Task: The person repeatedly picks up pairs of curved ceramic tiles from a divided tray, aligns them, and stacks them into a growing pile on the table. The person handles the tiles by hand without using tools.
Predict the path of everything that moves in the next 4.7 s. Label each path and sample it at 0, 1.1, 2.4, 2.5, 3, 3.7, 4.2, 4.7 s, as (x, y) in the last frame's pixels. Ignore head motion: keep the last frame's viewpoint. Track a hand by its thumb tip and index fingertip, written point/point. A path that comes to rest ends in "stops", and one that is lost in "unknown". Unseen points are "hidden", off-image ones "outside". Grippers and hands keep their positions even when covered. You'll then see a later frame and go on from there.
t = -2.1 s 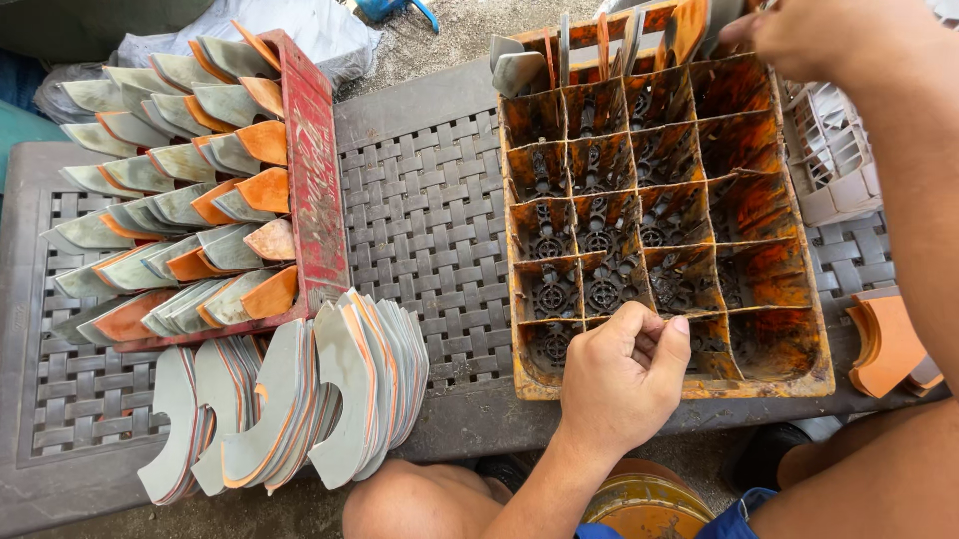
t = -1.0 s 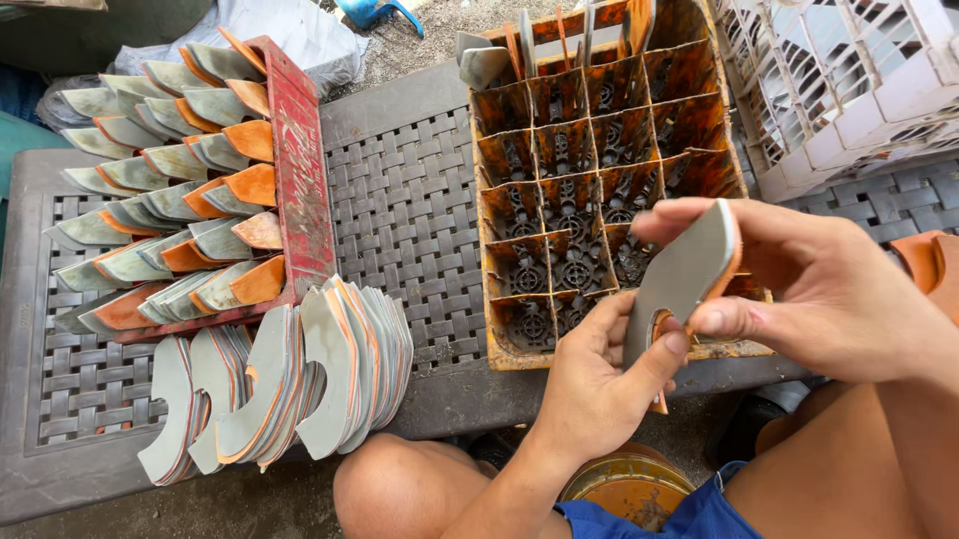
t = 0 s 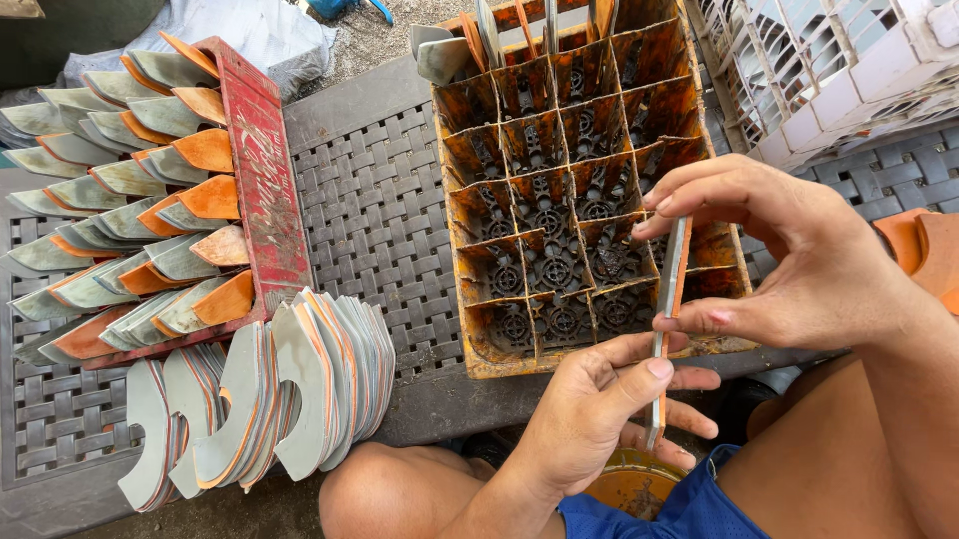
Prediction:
gray and orange curved tile pair: (668, 314) (648, 312) (646, 310) (646, 310) (709, 326) (716, 338) (664, 316) (665, 324)
left hand: (659, 359)/(687, 339) (650, 352)/(678, 335) (650, 354)/(663, 337) (649, 353)/(664, 336) (689, 382)/(716, 378) (703, 396)/(728, 396) (679, 368)/(674, 345) (678, 368)/(688, 345)
right hand: (670, 329)/(652, 205) (635, 328)/(619, 188) (645, 274)/(612, 248) (645, 273)/(613, 245) (754, 197)/(699, 267) (763, 177)/(708, 279) (652, 288)/(638, 277) (627, 285)/(637, 280)

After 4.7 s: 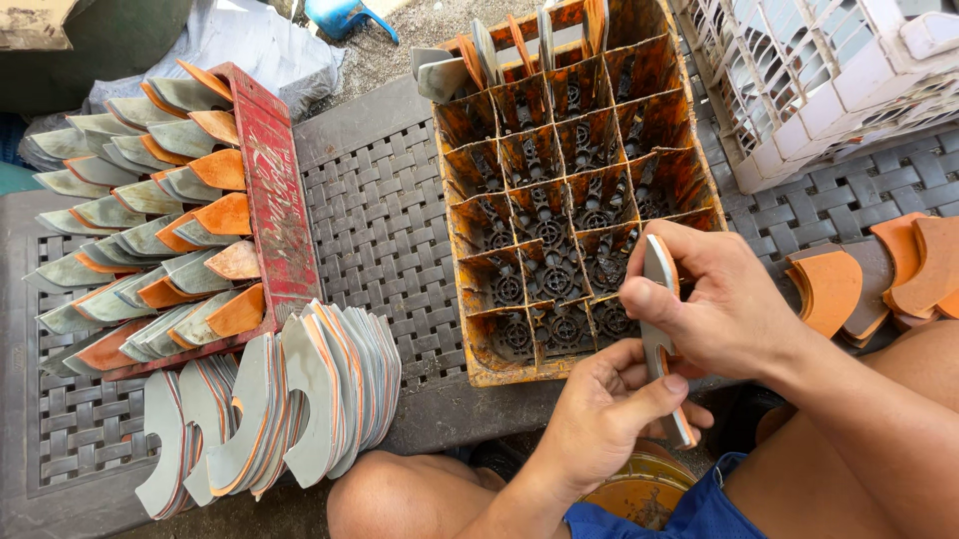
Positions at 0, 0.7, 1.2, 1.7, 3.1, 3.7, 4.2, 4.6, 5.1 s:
gray and orange curved tile pair: (661, 332) (637, 295) (628, 288) (641, 307) (549, 285) (534, 267) (532, 265) (535, 261) (593, 301)
pale gray curved tile: hidden hidden hidden hidden hidden (609, 19) (620, 9) outside (639, 302)
left hand: (675, 376)/(687, 353) (643, 363)/(653, 351) (633, 356)/(637, 327) (639, 363)/(617, 341) (558, 316)/(547, 299) (544, 289)/(533, 280) (544, 286)/(534, 276) (546, 286)/(532, 250) (593, 338)/(580, 295)
right hand: (620, 294)/(633, 289) (631, 268)/(624, 251) (630, 308)/(615, 224) (645, 351)/(596, 247) (610, 233)/(602, 184) (615, 39)/outside (630, 31)/outside outside (656, 247)/(617, 201)

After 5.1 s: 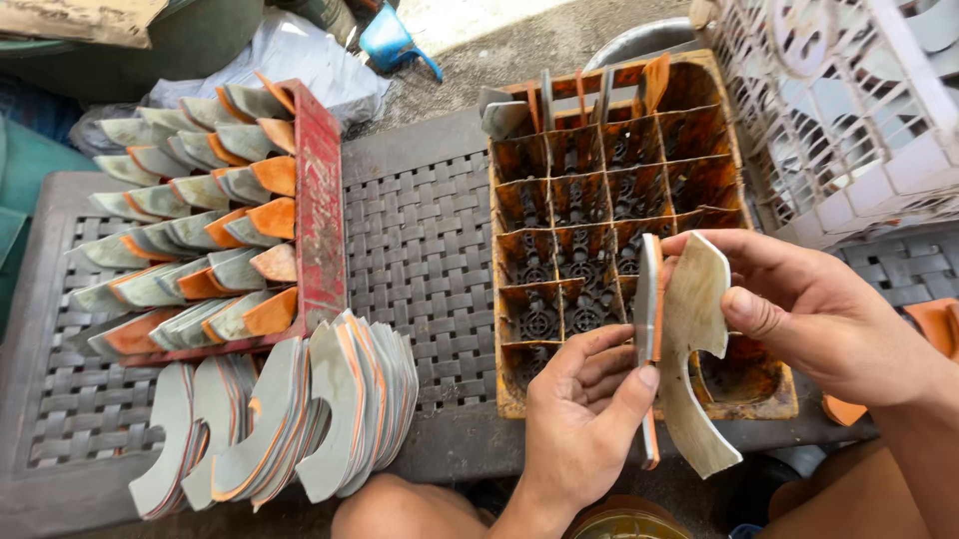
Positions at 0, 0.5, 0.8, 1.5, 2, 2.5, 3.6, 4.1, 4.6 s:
gray and orange curved tile pair: (649, 337) (676, 346) (672, 350) (681, 360) (688, 371) (690, 376) (742, 395) (728, 357) (720, 383)
pale gray curved tile: (694, 344) (691, 349) (684, 351) (691, 361) (699, 371) (700, 376) (753, 395) (734, 360) (725, 385)
left hand: (649, 373)/(633, 330) (678, 381)/(663, 341) (681, 380)/(667, 342) (690, 395)/(673, 346) (692, 400)/(677, 367) (703, 406)/(704, 388) (722, 431)/(737, 423) (698, 412)/(703, 396) (722, 417)/(724, 437)
right hand: (720, 293)/(679, 245) (700, 313)/(680, 260) (688, 320)/(672, 264) (688, 375)/(671, 237) (689, 321)/(663, 264) (687, 329)/(663, 273) (803, 234)/(717, 274) (844, 210)/(741, 317) (818, 232)/(744, 334)

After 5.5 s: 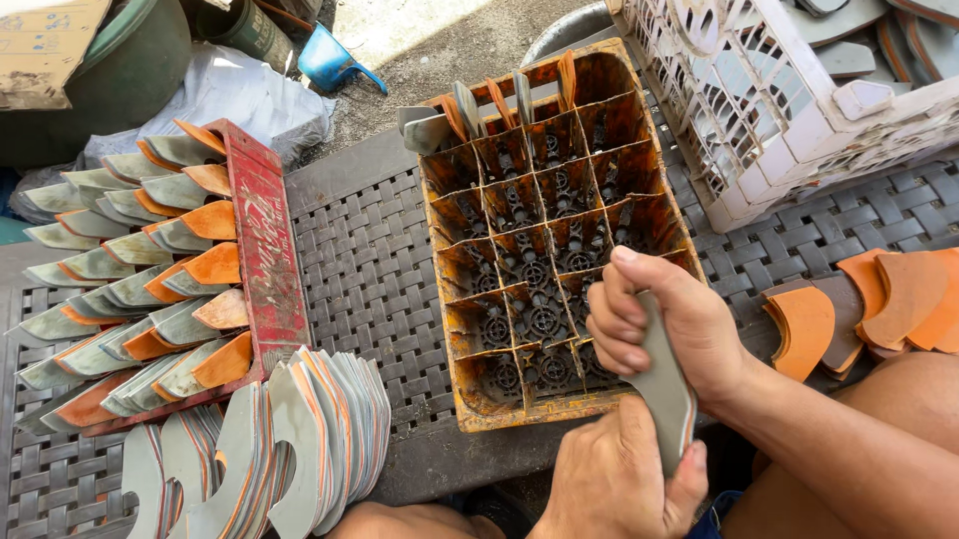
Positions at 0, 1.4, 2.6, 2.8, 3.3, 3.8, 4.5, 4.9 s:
gray and orange curved tile pair: (661, 382) (614, 340) hidden hidden hidden hidden hidden hidden
pale gray curved tile: (665, 383) (611, 343) hidden hidden hidden hidden hidden hidden
gray and orange curved tile pair: (566, 82) (566, 82) (566, 82) (545, 97) (530, 98) (565, 68) (616, 343) (600, 343)
left hand: (698, 451)/(644, 415) (601, 423)/(589, 372) (568, 352)/(557, 380) (566, 353)/(555, 383) (569, 352)/(558, 385) (567, 351)/(557, 382) (595, 387)/(565, 334) (603, 376)/(601, 357)
right hand: (627, 249)/(638, 312) (641, 333)/(626, 338) (558, 120)/(569, 44) (545, 120)/(542, 73) (541, 114)/(527, 79) (574, 88)/(584, 69) (667, 357)/(626, 287) (628, 380)/(596, 243)

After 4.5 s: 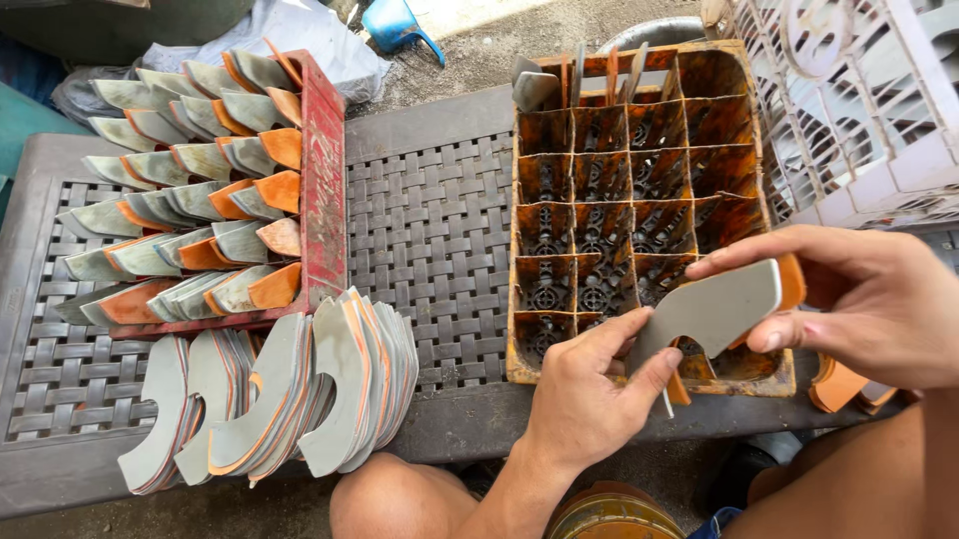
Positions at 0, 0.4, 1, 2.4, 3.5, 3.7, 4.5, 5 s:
gray and orange curved tile pair: (710, 314) (689, 314) (690, 340) (694, 349) (691, 342) (694, 345) (687, 347) (684, 347)
left hand: (678, 356)/(645, 303) (676, 351)/(668, 335) (681, 362)/(682, 363) (687, 368)/(685, 374) (699, 387)/(693, 366) (703, 390)/(694, 366) (697, 386)/(697, 368) (695, 381)/(694, 369)
right hand: (757, 337)/(721, 266) (717, 352)/(706, 215) (691, 349)/(689, 225) (691, 309)/(668, 238) (700, 293)/(661, 267) (707, 291)/(666, 282) (670, 342)/(667, 228) (689, 305)/(663, 222)

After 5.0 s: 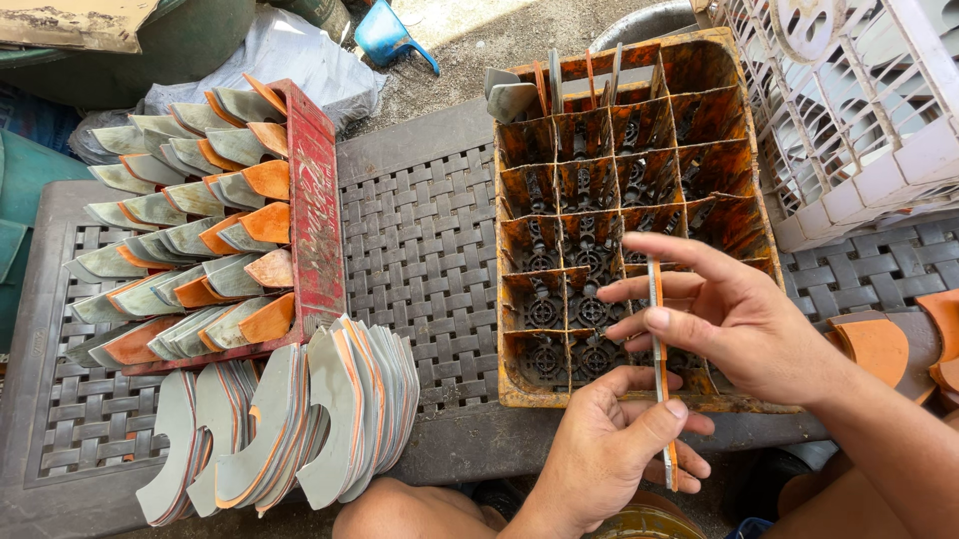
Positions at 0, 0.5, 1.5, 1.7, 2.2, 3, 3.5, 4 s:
gray and orange curved tile pair: (659, 367) (662, 361) (675, 388) (677, 380) (701, 408) (697, 369) (561, 306) (574, 305)
pale gray curved tile: (616, 73) (616, 73) (616, 73) (616, 73) (616, 73) (616, 73) (616, 73) (654, 52)
left hand: (675, 400)/(680, 383) (675, 404)/(678, 383) (678, 414)/(667, 364) (653, 397)/(673, 384) (665, 396)/(701, 444) (686, 415)/(673, 384) (568, 314)/(569, 280) (576, 319)/(577, 283)
right hand: (661, 324)/(631, 237) (661, 314)/(628, 276) (689, 373)/(643, 315) (701, 359)/(657, 306) (741, 246)/(698, 339) (821, 209)/(740, 319) (616, 104)/(641, 45) (701, 60)/(704, 32)

